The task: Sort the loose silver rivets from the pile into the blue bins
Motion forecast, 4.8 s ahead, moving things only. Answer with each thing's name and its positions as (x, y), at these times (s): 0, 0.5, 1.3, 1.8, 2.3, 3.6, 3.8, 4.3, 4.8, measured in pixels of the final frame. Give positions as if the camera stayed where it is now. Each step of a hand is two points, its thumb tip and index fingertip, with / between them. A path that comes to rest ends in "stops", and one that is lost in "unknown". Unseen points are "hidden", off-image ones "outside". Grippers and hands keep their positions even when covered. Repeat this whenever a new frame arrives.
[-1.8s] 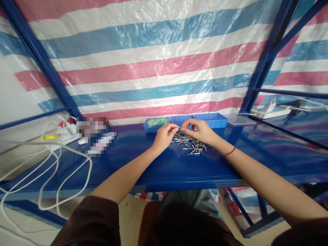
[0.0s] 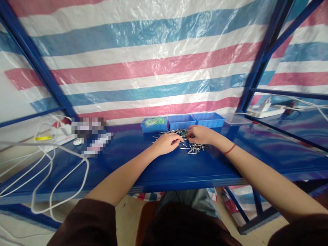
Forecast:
left hand: (179, 141)/(183, 142) (179, 142)/(184, 143) (179, 140)/(182, 137) (178, 130)/(178, 130) (177, 129)/(177, 129) (177, 132)/(178, 128) (176, 132)/(178, 129) (176, 135)/(181, 131) (177, 135)/(180, 131)
right hand: (190, 139)/(189, 141) (189, 139)/(189, 141) (187, 136)/(187, 136) (178, 133)/(179, 133) (178, 129)/(179, 134) (185, 117)/(185, 115) (187, 123)/(184, 123) (191, 139)/(190, 140) (190, 135)/(188, 136)

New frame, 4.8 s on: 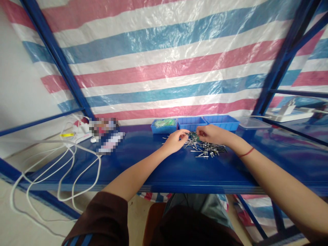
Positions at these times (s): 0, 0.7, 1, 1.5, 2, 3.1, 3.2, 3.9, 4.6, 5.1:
silver rivet: hidden (189, 132) (188, 131) (186, 129) (197, 119) hidden hidden hidden hidden hidden
left hand: (187, 137)/(190, 133) (188, 133)/(188, 134) (187, 132)/(187, 131) (186, 132)/(186, 131) (184, 131)/(185, 127) (189, 144)/(190, 142) (188, 144)/(190, 142) (190, 136)/(191, 135) (187, 132)/(187, 131) (185, 130)/(187, 131)
right hand: (201, 137)/(198, 138) (189, 133)/(190, 135) (186, 133)/(188, 137) (187, 130)/(187, 130) (197, 119)/(198, 121) (202, 141)/(199, 143) (203, 141)/(200, 143) (192, 135)/(193, 136) (190, 131)/(190, 130) (191, 126)/(193, 127)

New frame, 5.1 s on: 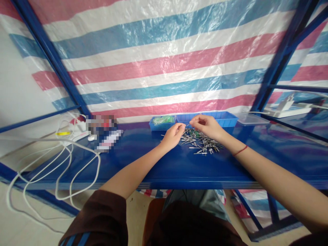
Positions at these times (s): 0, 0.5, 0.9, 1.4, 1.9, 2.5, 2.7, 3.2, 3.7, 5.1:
left hand: (184, 127)/(186, 128) (186, 129)/(188, 130) (187, 131)/(188, 134) (188, 133)/(189, 135) (188, 135)/(190, 135) (188, 136)/(190, 136) (189, 136)/(190, 137) (191, 136)/(190, 133) (191, 131)/(189, 128) (187, 134)/(189, 133)
right hand: (190, 123)/(192, 124) (191, 115)/(190, 114) (205, 133)/(201, 135) (198, 141)/(198, 144) (199, 142)/(199, 144) (197, 142)/(196, 144) (197, 143)/(198, 146) (191, 132)/(191, 134) (190, 129)/(190, 131) (193, 119)/(191, 117)

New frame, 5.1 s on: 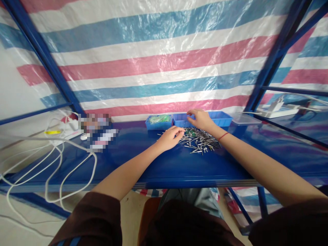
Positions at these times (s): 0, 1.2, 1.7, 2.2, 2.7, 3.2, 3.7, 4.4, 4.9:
left hand: (183, 133)/(186, 132) (186, 133)/(187, 131) (183, 130)/(185, 129) (176, 125)/(179, 123) (177, 126)/(181, 124) (178, 127)/(181, 124) (181, 127)/(183, 126) (185, 128)/(186, 126) (182, 127)/(183, 130)
right hand: (189, 118)/(187, 116) (190, 133)/(192, 136) (183, 132)/(187, 135) (176, 150)/(173, 151) (180, 148)/(180, 151) (183, 148)/(186, 148) (185, 135)/(186, 139) (186, 127)/(187, 132) (185, 128)/(188, 128)

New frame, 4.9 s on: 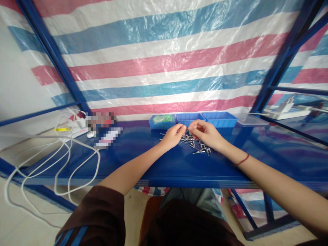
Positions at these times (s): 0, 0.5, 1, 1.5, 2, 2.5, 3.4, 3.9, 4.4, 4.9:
silver rivet: hidden hidden hidden hidden hidden (190, 129) (186, 125) (188, 126) (188, 126) (200, 103)
left hand: (185, 127)/(187, 130) (181, 125)/(183, 124) (184, 127)/(185, 126) (184, 129)/(186, 127) (185, 129)/(186, 127) (188, 132)/(187, 128) (184, 125)/(185, 125) (187, 129)/(186, 128) stops
right hand: (189, 128)/(191, 128) (193, 117)/(193, 115) (205, 135)/(200, 139) (209, 140)/(204, 140) (206, 141)/(205, 142) (193, 132)/(194, 133) (189, 125)/(189, 126) (190, 125)/(190, 121) (189, 127)/(189, 128) (200, 105)/(198, 105)

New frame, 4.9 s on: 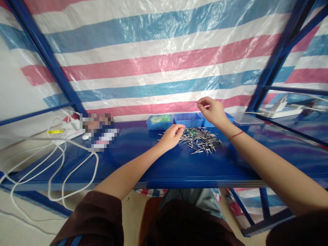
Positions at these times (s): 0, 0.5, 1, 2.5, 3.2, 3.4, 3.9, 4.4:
silver rivet: hidden hidden hidden (183, 132) (181, 127) (183, 125) (182, 125) (183, 122)
left hand: (183, 130)/(186, 129) (184, 135)/(189, 136) (185, 137)/(189, 138) (183, 133)/(186, 134) (180, 124)/(181, 122) (183, 126)/(182, 125) (182, 124)/(181, 125) (181, 124)/(182, 122)
right hand: (198, 105)/(196, 105) (200, 129)/(195, 131) (201, 139)/(199, 140) (187, 138)/(185, 139) (181, 129)/(182, 131) (181, 126)/(182, 127) (182, 125)/(183, 128) (185, 121)/(184, 121)

